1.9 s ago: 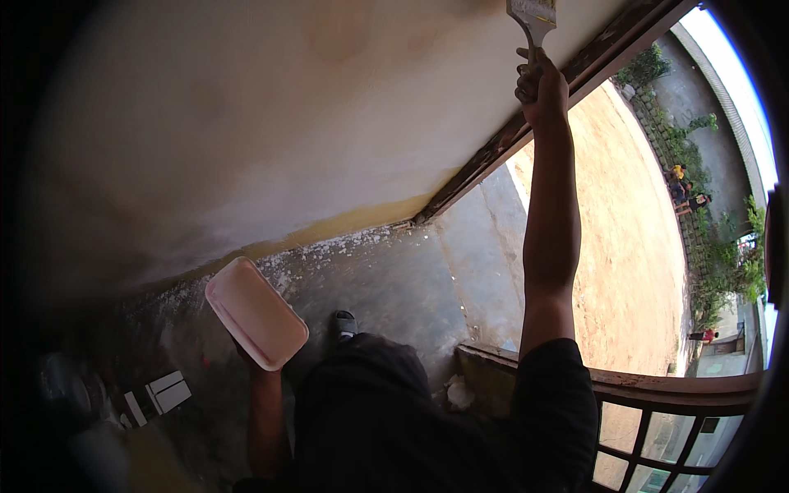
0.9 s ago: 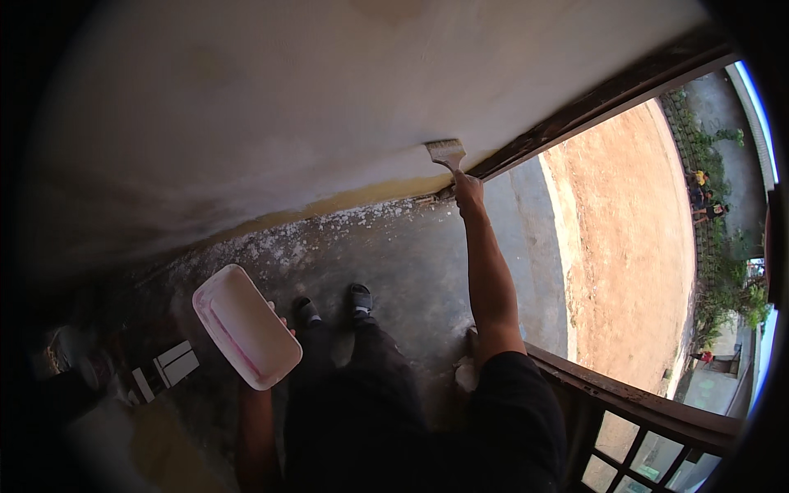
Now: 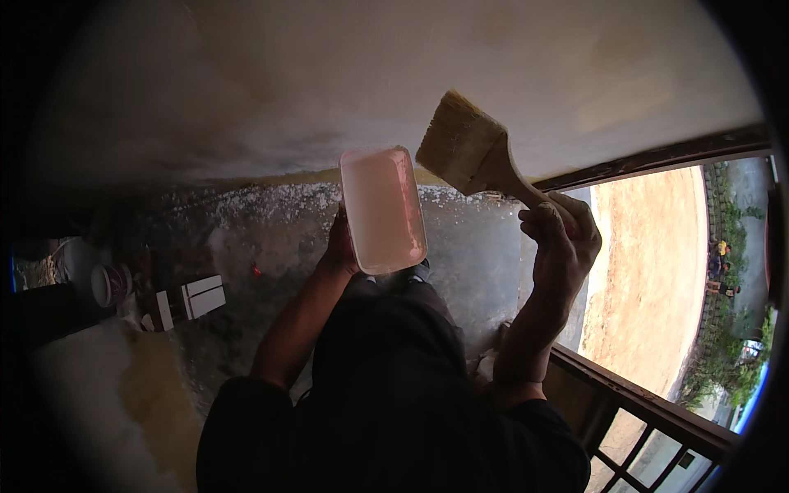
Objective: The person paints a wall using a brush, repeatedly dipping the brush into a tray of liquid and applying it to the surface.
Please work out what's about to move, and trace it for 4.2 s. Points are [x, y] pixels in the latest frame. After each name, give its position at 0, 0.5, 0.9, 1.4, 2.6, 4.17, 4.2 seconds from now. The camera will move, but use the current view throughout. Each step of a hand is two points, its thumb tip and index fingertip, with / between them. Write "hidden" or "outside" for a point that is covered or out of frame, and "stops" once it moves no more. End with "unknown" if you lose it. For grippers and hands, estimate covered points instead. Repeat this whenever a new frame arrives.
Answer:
wide wooden paintbrush: [496, 168] [391, 211] [381, 210] [383, 202] [397, 201] stops
left hand: [362, 192]/[390, 184] [351, 189]/[392, 179] [370, 206]/[386, 181] [402, 230]/[395, 186] [360, 190]/[386, 174] [354, 195]/[386, 176] [359, 198]/[387, 178]
right hand: [545, 203]/[544, 193] [421, 227]/[432, 210] [399, 235]/[406, 222] [392, 215]/[404, 202] [434, 204]/[432, 191] [398, 203]/[403, 186] [396, 204]/[400, 186]

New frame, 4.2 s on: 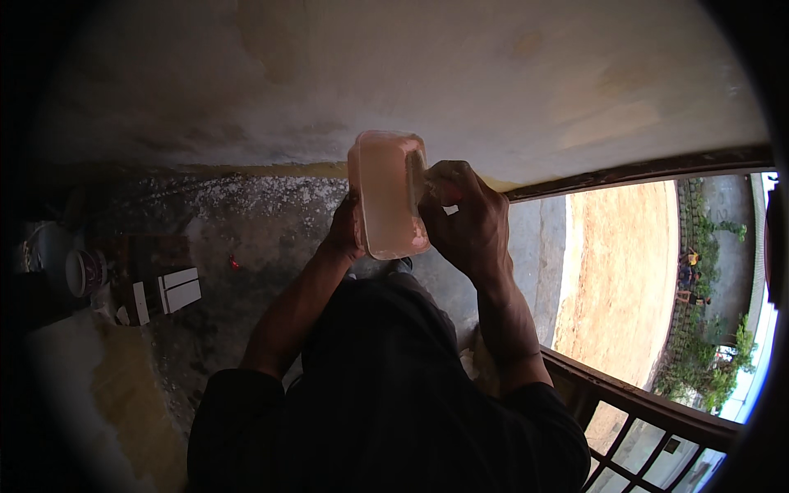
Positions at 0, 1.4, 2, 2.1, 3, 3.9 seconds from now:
wide wooden paintbrush: [429, 189] [391, 161] [465, 181] [469, 185] [689, 119] [626, 93]
pink plastic tray: [388, 195] [412, 229] [406, 202] [404, 199] [443, 182] [431, 198]
left hand: [378, 187]/[401, 171] [387, 202]/[418, 185] [399, 197]/[411, 175] [399, 190]/[412, 173] [426, 167]/[439, 151] [411, 195]/[424, 172]
right hand: [429, 193]/[437, 176] [396, 183]/[404, 170] [503, 150]/[495, 156] [525, 155]/[512, 161] [688, 135]/[691, 133] [628, 115]/[627, 105]

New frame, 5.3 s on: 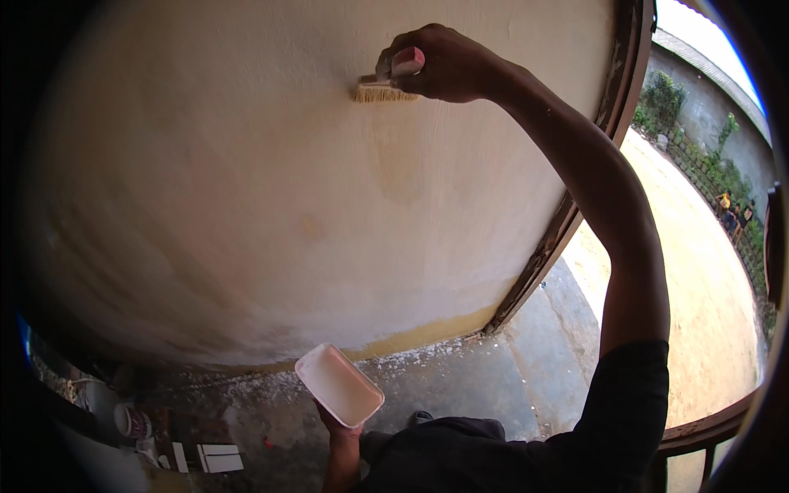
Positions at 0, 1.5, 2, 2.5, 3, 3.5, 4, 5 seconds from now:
wide wooden paintbrush: [392, 76] [404, 106] [404, 186] [430, 47] [427, 251] [433, 141] [427, 262] [408, 221]
left hand: [316, 387]/[329, 368] [313, 395]/[326, 376] [314, 398]/[325, 378] [318, 399]/[329, 380] stops
right hand: [401, 86]/[390, 78] [411, 148]/[411, 133] [416, 194]/[406, 190] [441, 79]/[427, 67] [435, 281]/[431, 268] [441, 176]/[431, 165] [439, 292]/[435, 278] [420, 266]/[417, 241]

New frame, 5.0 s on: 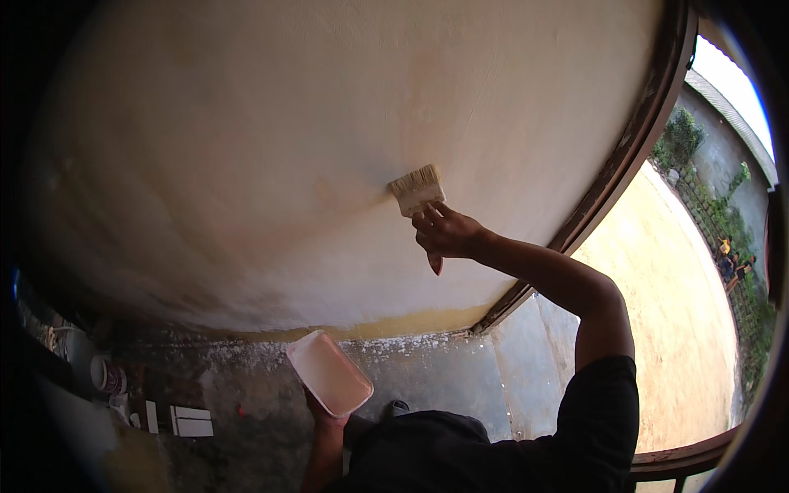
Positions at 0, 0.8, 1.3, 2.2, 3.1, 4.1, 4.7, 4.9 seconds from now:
wide wooden paintbrush: [423, 206] [430, 65] [415, 204] [453, 207] [510, 64] [548, 17] [494, 171] [489, 174]
right hand: [428, 252]/[429, 227] [438, 104]/[431, 88] [430, 221]/[423, 213] [456, 238]/[452, 223] [514, 98]/[502, 77] [553, 19]/[554, 13] [498, 178]/[498, 176] [502, 186]/[500, 180]

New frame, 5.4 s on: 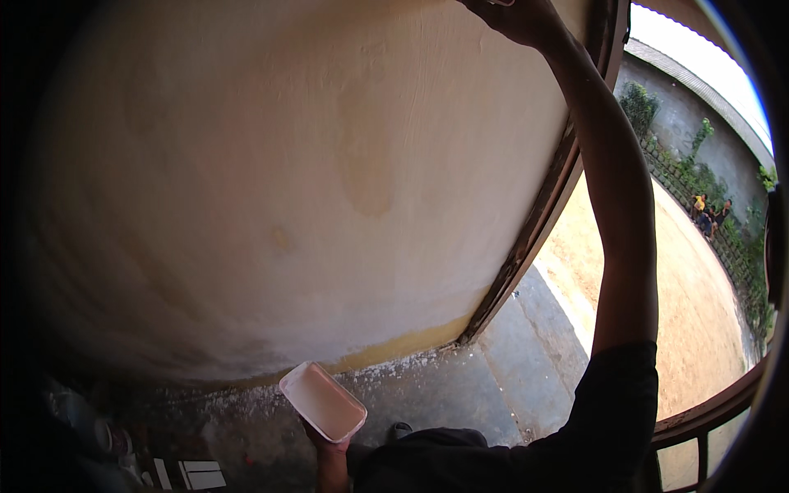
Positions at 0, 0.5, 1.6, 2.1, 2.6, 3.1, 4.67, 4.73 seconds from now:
wide wooden paintbrush: [499, 2] [428, 199] [429, 109] [419, 274] [329, 374] [308, 371] [266, 354] [267, 354]
pink plastic tray: [323, 402] [317, 405] [317, 403] [323, 400] [315, 393] [296, 387] [275, 380] [275, 380]
left hand: [303, 406]/[315, 386] [296, 408]/[309, 389] [299, 409]/[308, 390] [301, 403]/[312, 387] [307, 389]/[315, 370] [275, 385]/[296, 370] [291, 395]/[290, 365] [295, 397]/[290, 364]
right hand: [461, 5]/outside [440, 227]/[435, 220] [440, 143]/[429, 131] [421, 277]/[420, 269] [329, 375]/[330, 367] [301, 375]/[303, 369] [281, 381]/[263, 362] [282, 380]/[265, 362]

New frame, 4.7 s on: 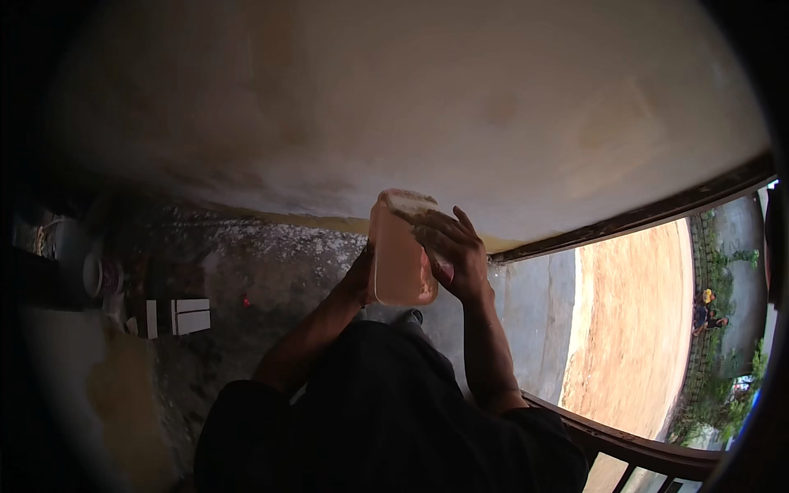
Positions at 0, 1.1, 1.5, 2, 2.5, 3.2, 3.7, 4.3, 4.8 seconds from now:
wide wooden paintbrush: [419, 219] [432, 237] [476, 232] hidden [689, 48] hidden hidden hidden hidden
pink plastic tray: [402, 249] [402, 249] [427, 239] [419, 236] [404, 238] [396, 242] [395, 236] [396, 217] [388, 214]
left hand: [425, 277]/[426, 236] [404, 237]/[419, 222] [436, 229]/[447, 213] [403, 229]/[421, 215] [381, 244]/[396, 221] [372, 248]/[387, 223] [374, 242]/[390, 219] [368, 232]/[387, 211] [365, 229]/[386, 209]
right hand: [423, 254]/[416, 229] [428, 267]/[433, 255] [495, 232]/[494, 223] unknown

